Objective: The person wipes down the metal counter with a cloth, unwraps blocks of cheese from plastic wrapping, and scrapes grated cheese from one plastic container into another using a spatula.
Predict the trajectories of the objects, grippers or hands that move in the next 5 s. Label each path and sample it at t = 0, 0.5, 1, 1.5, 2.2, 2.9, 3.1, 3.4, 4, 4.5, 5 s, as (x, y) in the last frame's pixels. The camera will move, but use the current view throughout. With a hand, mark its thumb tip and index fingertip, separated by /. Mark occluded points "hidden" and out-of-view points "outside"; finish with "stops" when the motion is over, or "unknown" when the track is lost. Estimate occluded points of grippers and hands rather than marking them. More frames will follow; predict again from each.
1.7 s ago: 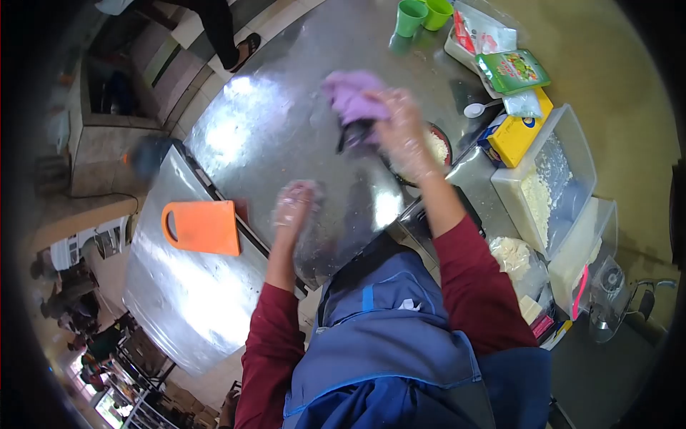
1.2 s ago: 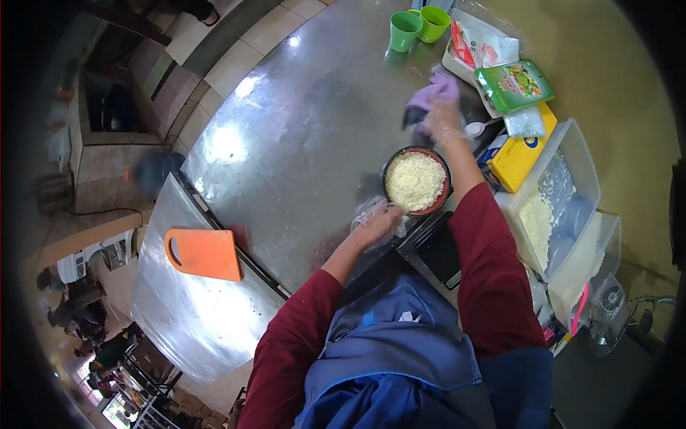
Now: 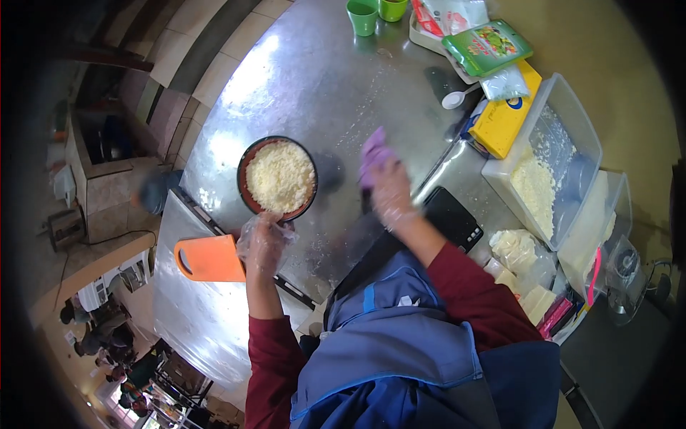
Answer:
purple and grey cloth: (374, 163) (383, 200) (309, 233) (262, 229) (310, 264) (248, 231) (274, 273) (319, 265) (325, 270) (415, 291) (426, 305)
black and red bowl of grated cheese: (278, 178) (361, 148) (313, 167) (274, 174) stops
left hand: (278, 214)/(279, 216) (347, 188)/(347, 183) (304, 204)/(303, 201) (245, 320)/(259, 305) (285, 333)/(296, 323) (285, 344)/(293, 333) (284, 343)/(291, 332) (279, 346)/(286, 336) (296, 342)/(305, 331) (338, 278)/(340, 276) (332, 256)/(337, 251)
right hand: (381, 182)/(375, 165) (389, 202)/(388, 186) (308, 247)/(301, 225) (275, 236)/(259, 228) (327, 274)/(310, 257) (260, 235)/(250, 219) (287, 273)/(272, 266) (333, 269)/(316, 259) (340, 275)/(329, 263) (420, 296)/(417, 284) (433, 310)/(431, 298)

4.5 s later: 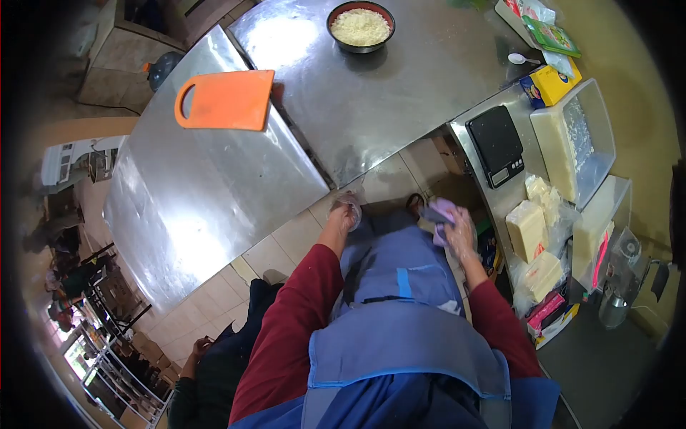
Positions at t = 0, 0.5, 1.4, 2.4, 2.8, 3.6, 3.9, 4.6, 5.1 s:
purple and grey cloth: (441, 219) (439, 248) (510, 101) (522, 148) (461, 186) (486, 218) (481, 221) (494, 250) (563, 294)
black digital kitchen scale: (495, 146) (495, 146) (495, 146) (447, 191) (427, 194) (452, 185) (465, 184) (503, 150) (503, 151)
left hand: (349, 191)/(352, 190) (338, 180)/(344, 176) (456, 157)/(440, 151) (420, 193)/(404, 183) (395, 202)/(384, 191) (426, 195)/(410, 180) (428, 197)/(422, 185) (476, 126)/(472, 122) (479, 149)/(465, 137)
right hand: (446, 225)/(445, 210) (447, 255)/(447, 241) (517, 116)/(515, 100) (532, 156)/(532, 139) (471, 194)/(477, 177) (493, 231)/(489, 218) (482, 236)/(483, 224) (501, 257)/(498, 243) (563, 302)/(569, 287)

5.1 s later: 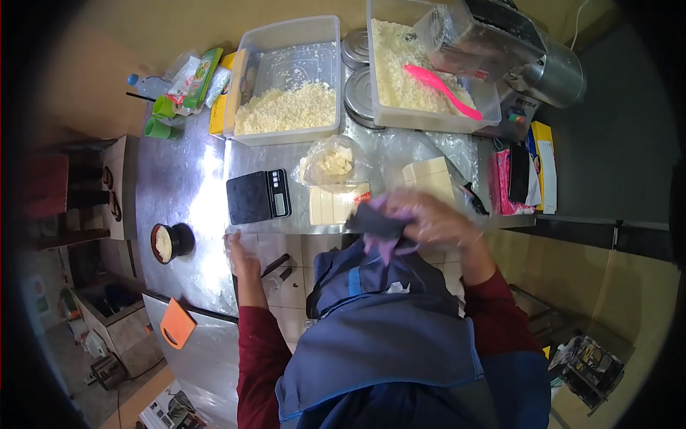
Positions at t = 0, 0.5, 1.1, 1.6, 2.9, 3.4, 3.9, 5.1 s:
purple and grey cloth: (383, 228) (382, 153) (384, 205) (483, 205) (484, 202) (488, 229) (487, 251) (487, 189)
left hand: (237, 231)/(235, 229) (279, 287)/(272, 276) (295, 276)/(300, 266) (299, 264)/(301, 258) (470, 238)/(474, 217) (473, 225)/(475, 205) (485, 235)/(486, 203) (432, 215)/(423, 183)
right hand: (403, 229)/(380, 214) (375, 168)/(373, 162) (383, 225)/(386, 223) (508, 211)/(506, 199) (489, 215)/(492, 204) (508, 234)/(506, 226) (514, 249)/(509, 236) (453, 180)/(451, 149)

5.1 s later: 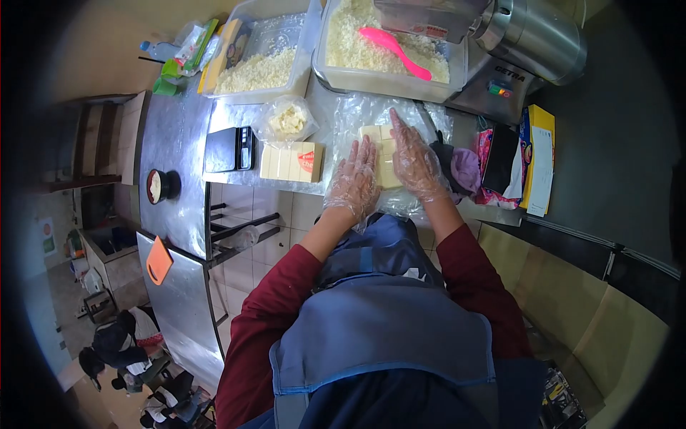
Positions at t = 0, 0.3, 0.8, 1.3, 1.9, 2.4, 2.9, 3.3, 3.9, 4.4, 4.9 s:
left hand: (375, 183)/(369, 148) (364, 198)/(361, 156) (298, 211)/(293, 182) (204, 140)/(205, 136) (218, 102)/(220, 86) (230, 108)/(238, 108) (381, 188)/(385, 181) (412, 217)/(415, 205) (382, 202)/(382, 197) (343, 183)/(349, 178) (370, 32)/outside
right hand: (402, 148)/(395, 112) (404, 158)/(403, 121) (430, 156)/(440, 141) (418, 121)/(419, 117) (382, 171)/(405, 158) (425, 166)/(444, 162) (429, 191)/(432, 174) (410, 213)/(419, 174) (391, 206)/(400, 168) (351, 191)/(369, 156) (339, 178)/(338, 168)

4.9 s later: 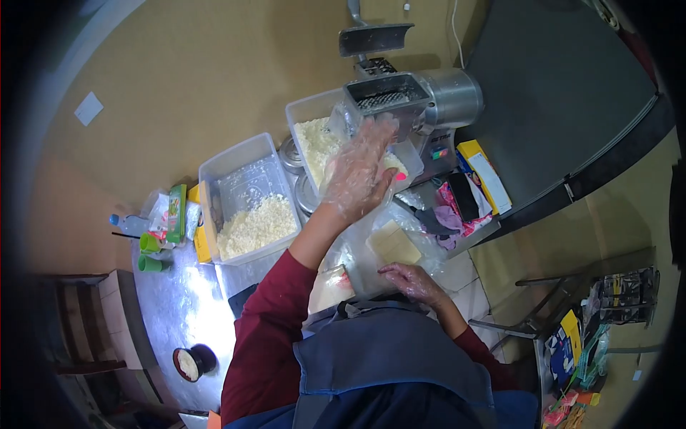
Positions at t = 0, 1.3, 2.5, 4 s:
left hand: (390, 170)/(392, 126) (419, 284)/(422, 281) (443, 311)/(452, 299) (413, 320)/(417, 309)
right hand: (390, 274)/(382, 269) (431, 303)/(419, 290) (497, 318)/(471, 289) (427, 318)/(420, 285)

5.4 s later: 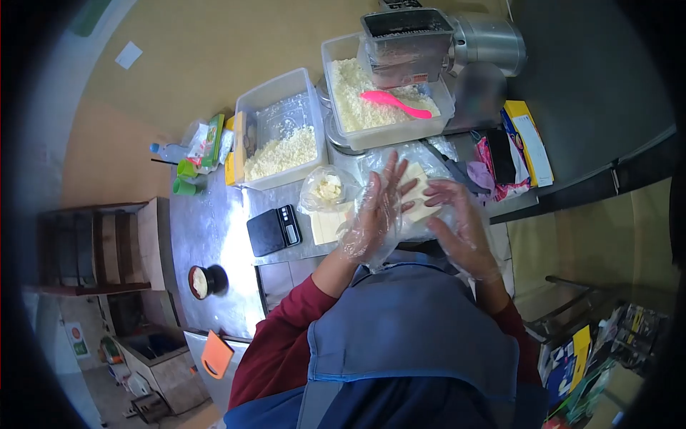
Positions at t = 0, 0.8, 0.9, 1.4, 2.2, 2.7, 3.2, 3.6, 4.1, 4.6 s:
clear plastic bag of cheese scraps: (327, 189) (327, 189) (327, 189) (327, 189) (327, 189) (327, 189) (327, 189) (327, 189) (306, 184) (310, 178)
left hand: (367, 171)/(397, 155) (333, 169)/(392, 143) (334, 168)/(399, 145) (358, 179)/(417, 173) (383, 197)/(384, 144) (265, 167)/(282, 186) (373, 219)/(374, 195) (308, 197)/(284, 186) (287, 196)/(283, 175) (299, 176)/(291, 171)
right hand: (428, 221)/(434, 186) (402, 237)/(401, 224) (404, 226)/(404, 206) (429, 170)/(410, 146) (520, 159)/(443, 128) (451, 186)/(455, 190) (392, 239)/(379, 219) (356, 187)/(359, 169) (326, 168)/(336, 171) (320, 164)/(324, 151)

